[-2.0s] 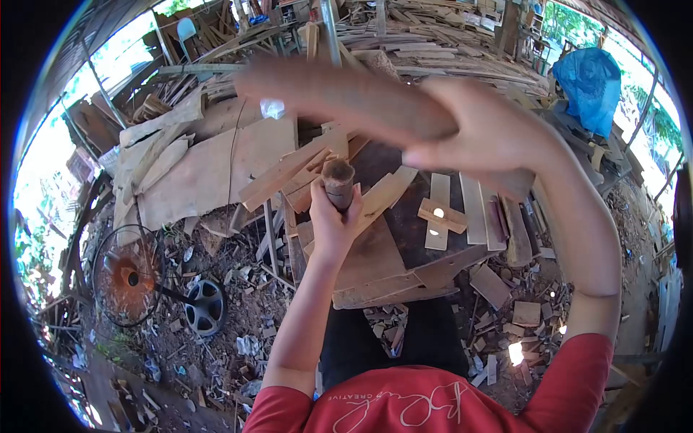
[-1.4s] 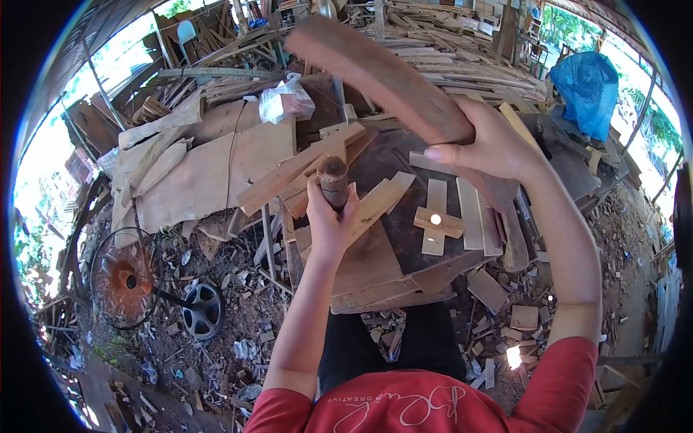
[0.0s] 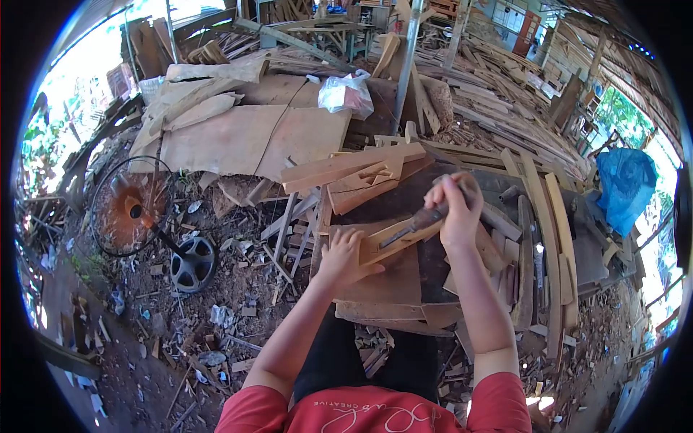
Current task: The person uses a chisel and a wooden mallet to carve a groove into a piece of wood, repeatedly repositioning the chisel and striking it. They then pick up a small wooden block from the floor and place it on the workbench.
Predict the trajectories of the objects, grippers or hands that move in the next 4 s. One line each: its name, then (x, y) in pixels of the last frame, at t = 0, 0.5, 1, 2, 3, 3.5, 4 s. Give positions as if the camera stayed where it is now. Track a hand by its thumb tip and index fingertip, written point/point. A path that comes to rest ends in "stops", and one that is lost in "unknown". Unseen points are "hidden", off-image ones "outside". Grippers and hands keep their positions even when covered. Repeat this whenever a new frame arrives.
wooden-handled chisel: (426, 219) (423, 220) (419, 220) (408, 212) (409, 195) (395, 193) (397, 199)
reddish wooden mallet stick: (483, 240) (483, 240) (483, 240) (483, 240) (483, 240) (467, 215) (466, 218)
light wooden plank with carved groove: (392, 240) (389, 232) (388, 232) (381, 236) (394, 226) stops
left hand: (383, 264)/(363, 230) (377, 260)/(360, 235) (376, 258)/(359, 234) (376, 258)/(359, 234) (415, 216)/(409, 186) (409, 209)/(399, 193) (411, 213)/(399, 196)
right hand: (442, 180)/(446, 184) (427, 193)/(434, 199) (415, 199)/(425, 201) (395, 192)/(406, 192) (405, 199)/(428, 159) (471, 241)/(489, 227) (469, 243)/(486, 232)

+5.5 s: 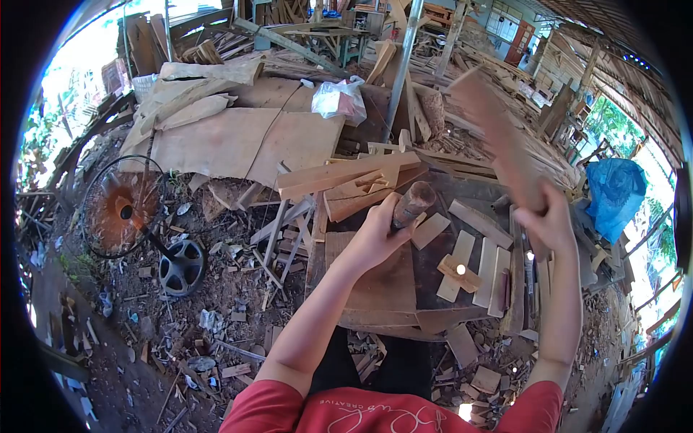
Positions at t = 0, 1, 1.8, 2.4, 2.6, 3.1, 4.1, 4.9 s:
wooden-handled chisel: (407, 210) (410, 200) (340, 196) (329, 201) (327, 205) (321, 214) (313, 221) (340, 205)
reddish wooden mallet stick: (512, 162) (465, 174) (463, 246) (455, 249) (456, 250) (455, 249) (455, 251) (468, 221)
left hand: (415, 225)/(406, 210) (418, 218)/(412, 193) (344, 199)/(343, 175) (336, 196)/(320, 182) (336, 201)/(316, 186) (327, 208)/(306, 193) (315, 214)/(298, 204) (358, 210)/(340, 191)
right hand: (518, 213)/(525, 192) (488, 232)/(505, 206) (465, 260)/(459, 266) (457, 255)/(454, 269) (457, 255)/(454, 269) (457, 255)/(454, 270) (458, 255)/(454, 269) (466, 254)/(470, 244)

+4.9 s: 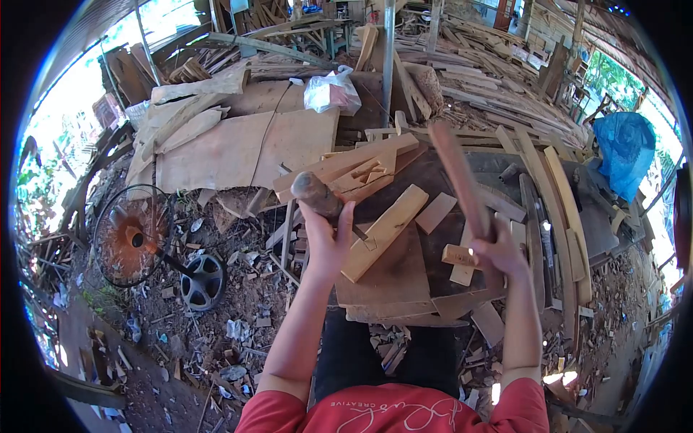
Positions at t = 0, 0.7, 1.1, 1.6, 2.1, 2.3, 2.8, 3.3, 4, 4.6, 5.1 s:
wooden-handled chisel: (327, 204) (356, 190) (359, 188) (352, 189) (357, 179) (361, 177) (343, 191) (310, 208) stops
reddish wooden mallet stick: (470, 200) (417, 96) (451, 95) (419, 169) (438, 143) (455, 169) (404, 205) stops
left hand: (347, 205)/(324, 190) (375, 203)/(355, 185) (380, 200)/(358, 182) (374, 195)/(351, 173) (378, 191)/(357, 174) (380, 192)/(361, 178) (363, 197)/(343, 181) (318, 200)/(299, 189) (312, 200)/(290, 188) (319, 198)/(298, 185) (319, 200)/(300, 189)
right hand: (472, 237)/(477, 223) (456, 195)/(468, 144) (449, 186)/(456, 136) (439, 213)/(447, 151) (453, 200)/(459, 151) (451, 199)/(463, 177) (400, 225)/(423, 205) (399, 227)/(423, 205) (399, 227)/(423, 203) (399, 228)/(423, 209) (399, 227)/(423, 210)

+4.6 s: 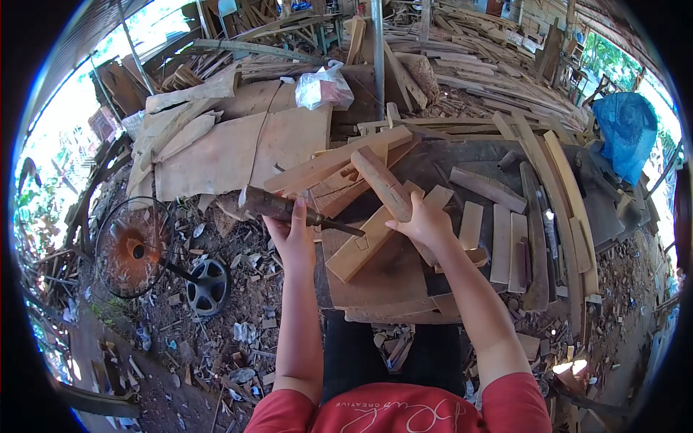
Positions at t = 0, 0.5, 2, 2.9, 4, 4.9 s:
wooden-handled chisel: (295, 212) (294, 214) (343, 186) (359, 192) (290, 223) (286, 240)
reddish wooden mallet stick: (395, 200) (395, 199) (443, 80) (404, 166) (407, 186) (407, 186)
left hand: (300, 202)/(279, 191) (300, 205)/(281, 195) (365, 192)/(346, 178) (379, 195)/(360, 179) (293, 214)/(279, 209) (290, 225)/(267, 220)
right hand: (391, 226)/(416, 205) (391, 226)/(416, 206) (436, 181)/(445, 113) (434, 197)/(446, 145) (398, 208)/(424, 187) (398, 207)/(425, 189)

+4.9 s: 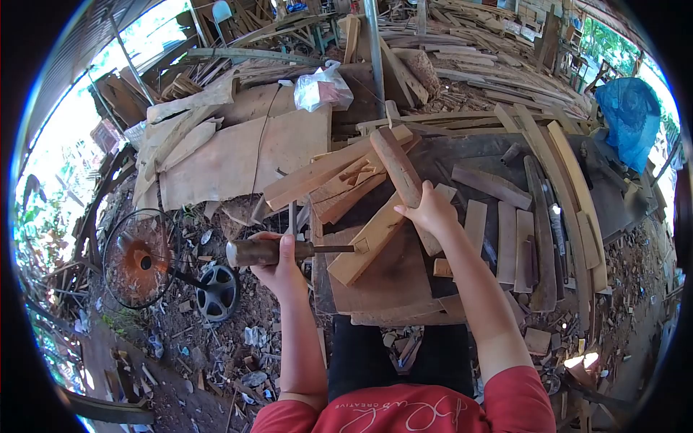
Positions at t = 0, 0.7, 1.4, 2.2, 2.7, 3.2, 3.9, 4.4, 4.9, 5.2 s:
wooden-handled chisel: (284, 251) (285, 253) (284, 255) (284, 249) (285, 243) (298, 227) (310, 207) (309, 209) (318, 228) (318, 226)
reddish wooden mallet stick: (407, 187) (409, 187) (408, 188) (408, 186) (408, 186) (408, 186) (374, 136) (443, 44) (350, 218) (341, 204)
left hand: (286, 235)/(264, 232) (270, 243)/(272, 236) (259, 247)/(267, 242) (261, 240)/(271, 237) (271, 229)/(277, 231) (310, 205)/(301, 210) (335, 193)/(326, 198) (329, 199)/(323, 206) (343, 206)/(333, 207) (340, 206)/(333, 208)
right hand: (399, 210)/(426, 189) (398, 211)/(428, 188) (400, 209)/(428, 186) (400, 209)/(428, 187) (400, 209)/(428, 185) (400, 210)/(428, 184) (414, 201)/(418, 127) (400, 146)/(407, 71) (394, 250)/(401, 160) (387, 242)/(388, 155)

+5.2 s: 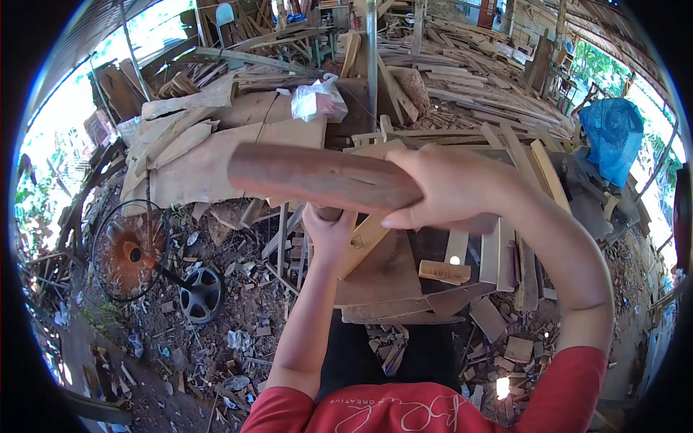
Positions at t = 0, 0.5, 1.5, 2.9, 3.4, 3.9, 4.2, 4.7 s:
wooden-handled chisel: (328, 213) (309, 217) (313, 223) (295, 261) (290, 250) (298, 245) (305, 227) (313, 214)
reddish wooden mallet stick: (363, 184) (371, 155) (360, 192) (389, 197) stops
left hand: (349, 197)/(342, 199) (331, 200)/(322, 206) (328, 201)/(314, 205) (271, 252)/(270, 257) (277, 232)/(274, 241) (296, 225)/(286, 232) (314, 205)/(302, 210) (327, 191)/(319, 201)
right hand: (400, 212)/(399, 150) (400, 192)/(403, 139) (392, 212)/(394, 156) (382, 218)/(409, 205) stops

